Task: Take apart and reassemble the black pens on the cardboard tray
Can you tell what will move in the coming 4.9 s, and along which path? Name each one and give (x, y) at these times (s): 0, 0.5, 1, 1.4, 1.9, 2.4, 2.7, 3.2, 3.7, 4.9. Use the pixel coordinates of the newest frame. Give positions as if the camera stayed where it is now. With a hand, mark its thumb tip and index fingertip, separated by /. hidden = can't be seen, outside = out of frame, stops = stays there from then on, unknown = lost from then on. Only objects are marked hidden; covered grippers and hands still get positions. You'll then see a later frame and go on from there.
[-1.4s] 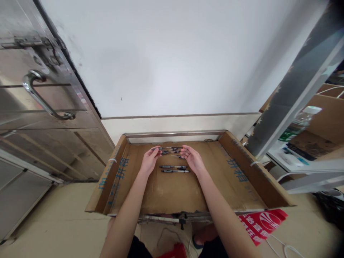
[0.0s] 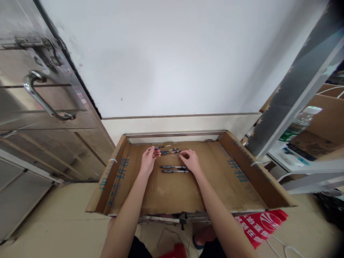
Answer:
black pen: (162, 147) (162, 148) (168, 149) (172, 151) stops
clear pen barrel: (178, 155) (179, 148) (177, 150) hidden hidden hidden hidden hidden hidden hidden
left hand: (155, 147)/(156, 149) (154, 147)/(156, 149) (156, 147)/(158, 149) (162, 150)/(164, 151) (163, 151)/(164, 154) (160, 149)/(161, 153) (162, 151)/(162, 148) stops
right hand: (181, 155)/(181, 154) (183, 150)/(180, 152) (182, 150)/(178, 150) (182, 151)/(180, 150) (184, 150)/(178, 149) (185, 150)/(180, 148) stops

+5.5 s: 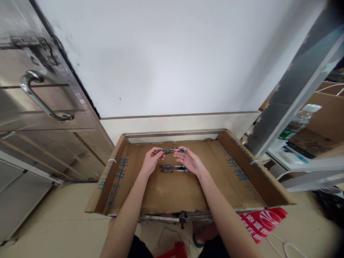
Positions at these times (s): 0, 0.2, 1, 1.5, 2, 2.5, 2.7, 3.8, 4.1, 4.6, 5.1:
black pen: (174, 150) (174, 149) (173, 149) (173, 161) (175, 165) stops
left hand: (163, 153)/(162, 151) (164, 153)/(163, 151) (163, 152)/(162, 152) (170, 164)/(171, 162) (170, 162)/(172, 164) (157, 155)/(158, 154) (158, 156)/(160, 154) (163, 152)/(163, 157) (163, 151)/(162, 158) (163, 151)/(163, 153) (166, 154)/(165, 152)
right hand: (187, 148)/(179, 148) (188, 147)/(180, 148) (186, 148)/(181, 146) (178, 156)/(175, 155) (183, 153)/(179, 153) (183, 154)/(179, 151) (183, 154)/(180, 151) (182, 150)/(181, 151) stops

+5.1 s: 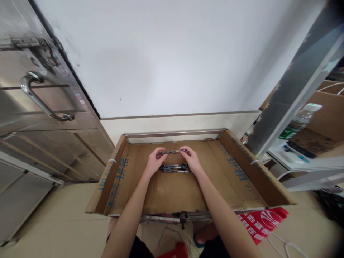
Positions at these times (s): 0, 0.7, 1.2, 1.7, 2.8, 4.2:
right hand: (180, 151)/(180, 150) (181, 150)/(180, 150) (181, 150)/(179, 150) (181, 151)/(178, 150) (187, 152)/(187, 151) (180, 152)/(178, 152)

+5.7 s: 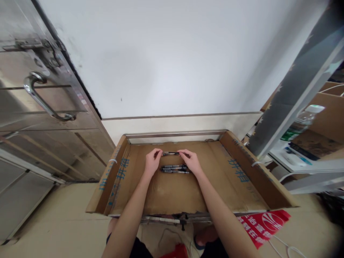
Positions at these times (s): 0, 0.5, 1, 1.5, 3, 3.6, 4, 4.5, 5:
black pen: (163, 153) hidden hidden hidden hidden hidden hidden hidden (154, 147)
pen ink refill: (172, 153) (177, 146) (179, 146) (177, 147) (174, 150) (174, 151) (173, 153) (175, 150) (175, 150)
left hand: (162, 152)/(163, 154) (159, 149)/(159, 155) (162, 151)/(161, 151) (160, 149)/(162, 152) (162, 151)/(162, 151) (163, 152)/(163, 151) (166, 153)/(166, 153) (153, 154)/(153, 150) (154, 151)/(155, 150)
right hand: (180, 153)/(177, 152) (186, 150)/(183, 148) (190, 148)/(186, 146) (189, 147)/(184, 146) (187, 149)/(181, 148) (186, 149)/(180, 149) (185, 150)/(178, 150) (187, 149)/(181, 148) (187, 148)/(181, 148)

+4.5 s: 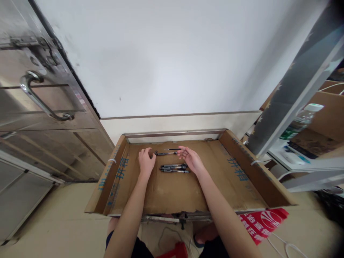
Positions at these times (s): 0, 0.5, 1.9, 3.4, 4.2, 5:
black pen: hidden (154, 147) (162, 148) (168, 150) (166, 147) (166, 147)
left hand: (153, 154)/(153, 149) (154, 151)/(154, 149) (158, 148)/(160, 147) (160, 150)/(162, 148) (158, 149)/(160, 147) (158, 148)/(159, 147)
right hand: (186, 148)/(180, 147) (187, 148)/(180, 147) (189, 146)/(184, 146) (187, 147)/(181, 147) (188, 150)/(187, 150) (188, 148)/(186, 147)

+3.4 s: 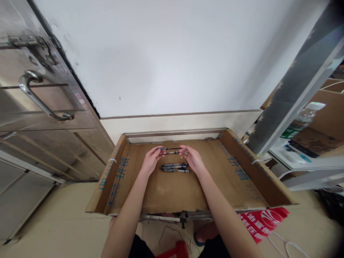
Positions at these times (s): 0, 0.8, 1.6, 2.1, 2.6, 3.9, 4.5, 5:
right hand: (187, 147)/(181, 147) (188, 149)/(188, 149) (189, 148)/(186, 147) (184, 148)/(181, 148) stops

